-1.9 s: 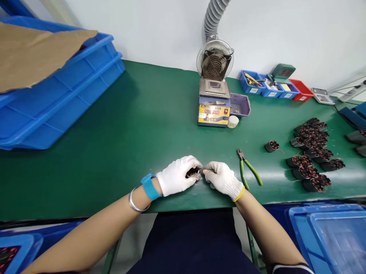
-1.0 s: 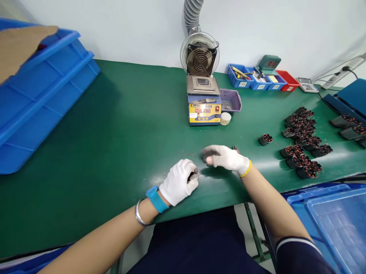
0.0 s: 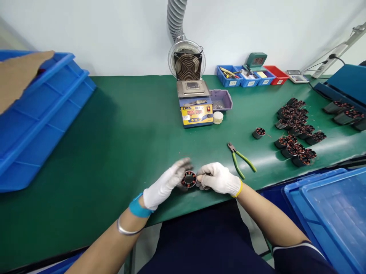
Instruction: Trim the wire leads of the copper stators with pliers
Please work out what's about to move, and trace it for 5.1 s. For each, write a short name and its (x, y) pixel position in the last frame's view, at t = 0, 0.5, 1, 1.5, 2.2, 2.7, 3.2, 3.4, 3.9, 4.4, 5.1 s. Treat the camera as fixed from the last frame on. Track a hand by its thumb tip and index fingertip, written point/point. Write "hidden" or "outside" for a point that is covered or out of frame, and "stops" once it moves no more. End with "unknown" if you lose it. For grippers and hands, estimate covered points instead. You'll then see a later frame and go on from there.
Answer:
green-handled cutting pliers: (238, 158) (238, 158) (238, 158) (238, 158) (238, 158) (237, 156) (238, 157) (250, 159) (208, 182) (204, 181) (202, 175)
copper-wound stator: (189, 180) (201, 189) (204, 190) (211, 192) (202, 183) (182, 174) (183, 171) (183, 171) (182, 170) (182, 169) (177, 166)
left hand: (188, 171)/(190, 161) (195, 208)/(193, 208) unknown
right hand: (198, 179)/(197, 182) (209, 185)/(207, 188) (213, 205)/(211, 197) (222, 196)/(219, 195) (212, 186)/(211, 178) (233, 172)/(243, 152) (246, 162)/(245, 160) (252, 168)/(246, 157) (214, 194)/(204, 182) (205, 195)/(199, 184) (206, 187)/(205, 179)

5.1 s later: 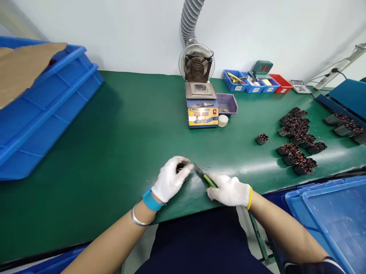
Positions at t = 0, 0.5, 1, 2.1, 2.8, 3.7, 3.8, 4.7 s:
green-handled cutting pliers: (206, 178) (219, 168) stops
copper-wound stator: (181, 167) (180, 179) (264, 147) (260, 146) stops
copper-wound stator: hidden hidden hidden (194, 187) (190, 187) (186, 188) stops
left hand: (188, 164)/(187, 163) (170, 150)/(168, 149) unknown
right hand: (209, 191)/(208, 183) (180, 184)/(180, 171) (256, 150)/(266, 139) (205, 193)/(203, 174) (198, 180)/(198, 180) (196, 179)/(197, 174) (189, 184)/(191, 171) (192, 197)/(190, 180)

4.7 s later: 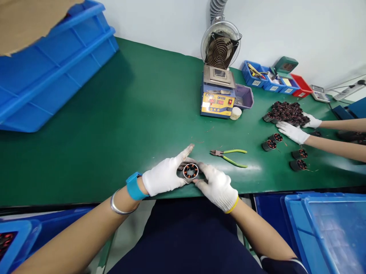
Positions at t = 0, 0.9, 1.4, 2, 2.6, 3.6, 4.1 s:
copper-wound stator: (190, 172) (194, 175) (196, 174) (195, 178) (205, 195) (198, 191) (189, 168)
left hand: (190, 177)/(193, 145) (195, 177)/(198, 173) (196, 177)/(198, 172) (197, 172)/(197, 167) (200, 186)/(196, 187) (198, 195)/(205, 182) (193, 170)/(194, 161)
right hand: (197, 181)/(197, 164) (212, 177)/(212, 174) (195, 177)/(199, 180) (204, 180)/(202, 185) (216, 197)/(214, 204) (206, 192)/(206, 198) (238, 167)/(238, 159)

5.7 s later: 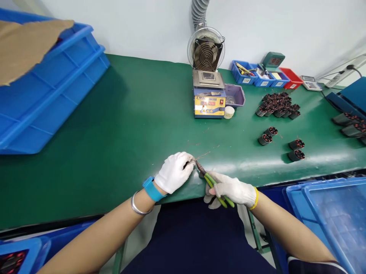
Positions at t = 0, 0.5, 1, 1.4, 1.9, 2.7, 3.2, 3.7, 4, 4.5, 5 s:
green-handled cutting pliers: (209, 180) (207, 178) (205, 162) (232, 157) stops
copper-wound stator: (188, 164) (188, 164) (182, 169) (218, 151) (273, 128) stops
copper-wound stator: (296, 155) (296, 155) (296, 155) (296, 155) (305, 158) (196, 185) (194, 178) stops
left hand: (192, 162)/(191, 164) (192, 163)/(191, 165) (171, 149)/(170, 142) (178, 148)/(173, 144) (186, 152)/(180, 146) (196, 198)/(196, 157) (203, 186)/(190, 155) (201, 182)/(182, 148) (200, 183)/(178, 145) (200, 184)/(185, 148) (196, 184)/(192, 151)
right hand: (211, 193)/(202, 181) (207, 190)/(200, 178) (202, 177)/(208, 158) (218, 158)/(222, 146) (283, 149)/(303, 148) (199, 194)/(194, 173) (217, 172)/(218, 165) (198, 168)/(201, 166) (201, 166)/(202, 167) (203, 168)/(204, 163) (218, 166)/(220, 160)

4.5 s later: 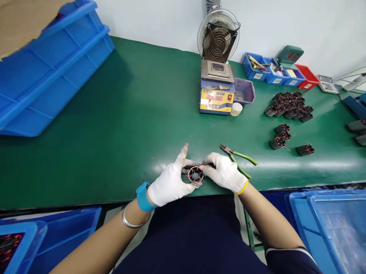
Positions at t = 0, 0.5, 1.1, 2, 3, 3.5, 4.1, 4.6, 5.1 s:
copper-wound stator: (196, 175) (194, 175) (194, 175) (196, 179) (195, 178) (201, 189) (204, 190) (204, 189) (197, 186)
left hand: (199, 183)/(186, 144) (195, 183)/(194, 149) (196, 185)/(198, 154) (198, 181)/(201, 176) (198, 191)/(204, 157) (199, 208)/(207, 193) (200, 206)/(209, 191) (207, 206)/(215, 192) (206, 193)/(206, 173)
right hand: (203, 167)/(205, 161) (220, 167)/(222, 160) (215, 179)/(215, 165) (213, 180)/(208, 181) (204, 178)/(205, 184) (213, 194)/(212, 200) (218, 194)/(216, 200) (218, 198)/(216, 205) (214, 186)/(214, 190)

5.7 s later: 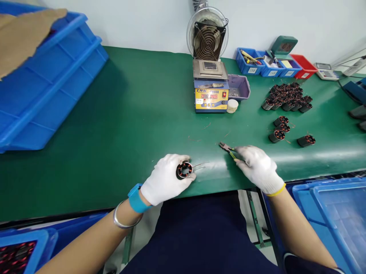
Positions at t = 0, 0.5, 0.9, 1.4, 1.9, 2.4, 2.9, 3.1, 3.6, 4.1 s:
green-handled cutting pliers: (233, 153) (234, 153) (238, 154) (217, 169) (229, 161) (218, 176) (215, 176) (213, 173) (211, 173) (237, 167)
copper-wound stator: (184, 170) (188, 164) (189, 161) (189, 160) (190, 160) (189, 160) (189, 160) (189, 159) (189, 160) (187, 169)
left hand: (193, 175)/(190, 160) (193, 163)/(193, 165) (195, 162)/(195, 164) (195, 160)/(195, 161) (195, 160)/(195, 160) (196, 159)/(196, 162) (196, 159)/(196, 162) (196, 159)/(196, 162) (196, 159)/(196, 161) (170, 141)/(172, 138)
right hand: (234, 163)/(235, 150) (245, 161)/(246, 158) (243, 165)/(237, 149) (233, 183)/(221, 165) (232, 175)/(221, 163) (226, 202)/(212, 177) (222, 200)/(210, 174) (218, 195)/(208, 170) (216, 190)/(206, 172) (194, 179)/(198, 152)

